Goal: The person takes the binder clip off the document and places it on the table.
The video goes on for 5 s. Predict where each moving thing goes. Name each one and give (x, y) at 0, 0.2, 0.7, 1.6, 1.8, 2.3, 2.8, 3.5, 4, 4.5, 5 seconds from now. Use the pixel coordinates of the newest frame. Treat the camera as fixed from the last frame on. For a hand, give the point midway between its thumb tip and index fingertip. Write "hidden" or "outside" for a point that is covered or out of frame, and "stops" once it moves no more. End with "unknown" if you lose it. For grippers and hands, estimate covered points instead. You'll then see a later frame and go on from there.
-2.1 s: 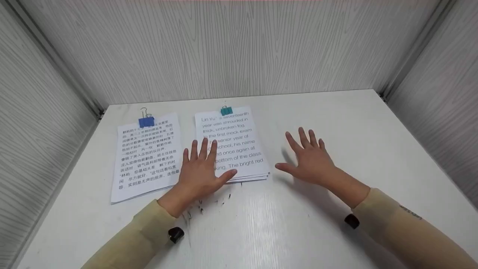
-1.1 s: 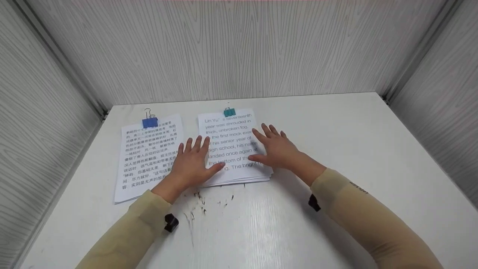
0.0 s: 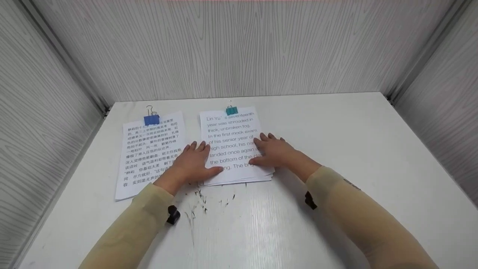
English text paper stack: (235, 145) (236, 145) (240, 150) (252, 161) (257, 163) (264, 171) (268, 179) stops
teal binder clip: (232, 111) (232, 111) (235, 114) (248, 122) (252, 124) (258, 130) (263, 136) stops
left hand: (213, 152) (213, 152) (217, 158) (230, 170) (233, 173) (239, 182) (244, 190) (244, 184) (234, 141) (233, 134) (235, 138)

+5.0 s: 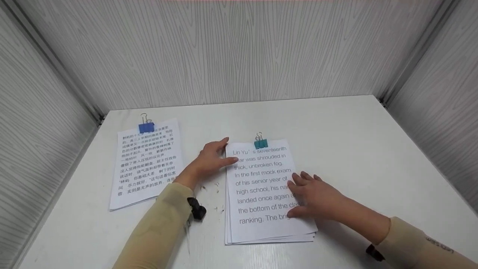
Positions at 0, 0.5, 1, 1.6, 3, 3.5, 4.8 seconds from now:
English text paper stack: (264, 188) (264, 189) (265, 189) (265, 188) (268, 189) (270, 192) (275, 195)
teal binder clip: (261, 143) (261, 143) (261, 143) (261, 143) (268, 136) (274, 137) (279, 138)
left hand: (230, 144) (230, 144) (237, 145) (237, 144) (240, 140) (244, 140) (249, 143)
right hand: (285, 194) (285, 195) (285, 194) (284, 194) (294, 132) (286, 113) (274, 125)

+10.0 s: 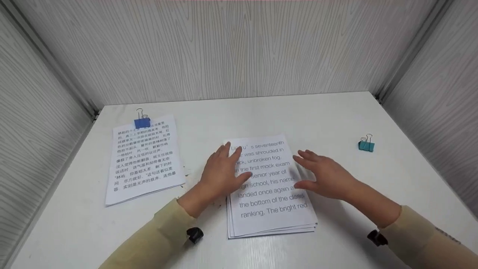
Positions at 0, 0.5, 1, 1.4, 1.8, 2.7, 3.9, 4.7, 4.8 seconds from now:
English text paper stack: (266, 182) (265, 182) (271, 177) (284, 172) (296, 168) hidden (315, 159) stops
left hand: (242, 156) (243, 192) (248, 191) (262, 184) (273, 180) unknown
right hand: (291, 168) (285, 191) (292, 187) (304, 183) (315, 181) unknown

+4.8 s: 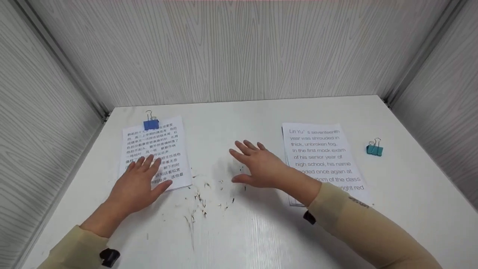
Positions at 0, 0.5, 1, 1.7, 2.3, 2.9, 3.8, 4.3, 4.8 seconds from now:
Chinese text paper stack: (153, 158) (153, 158) (153, 157) (163, 155) (184, 154) (204, 154) (226, 167) (233, 175) (235, 182)
blue binder clip: (151, 125) (151, 125) (151, 124) (160, 124) (179, 122) (197, 121) (221, 130) (228, 136) (230, 140)
left hand: (162, 168) (142, 175) (143, 180) (155, 180) (173, 178) (193, 179) (214, 193) (221, 203) (224, 209)
right hand: (228, 161) (191, 171) (180, 181) (193, 182) (214, 179) (233, 183) (257, 201) (264, 213) (269, 220)

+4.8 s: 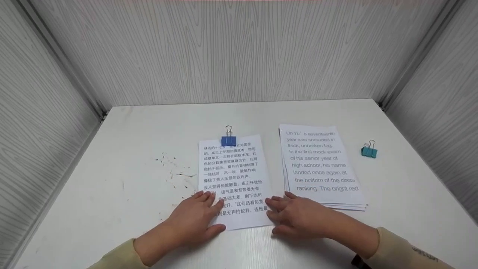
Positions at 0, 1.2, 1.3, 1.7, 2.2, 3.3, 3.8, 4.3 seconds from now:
left hand: (221, 209) (204, 134) (204, 134) (204, 137) (204, 139) (211, 139) stops
right hand: (265, 219) (265, 220) (265, 219) (266, 219) (266, 219) (265, 219) (268, 217) (267, 149)

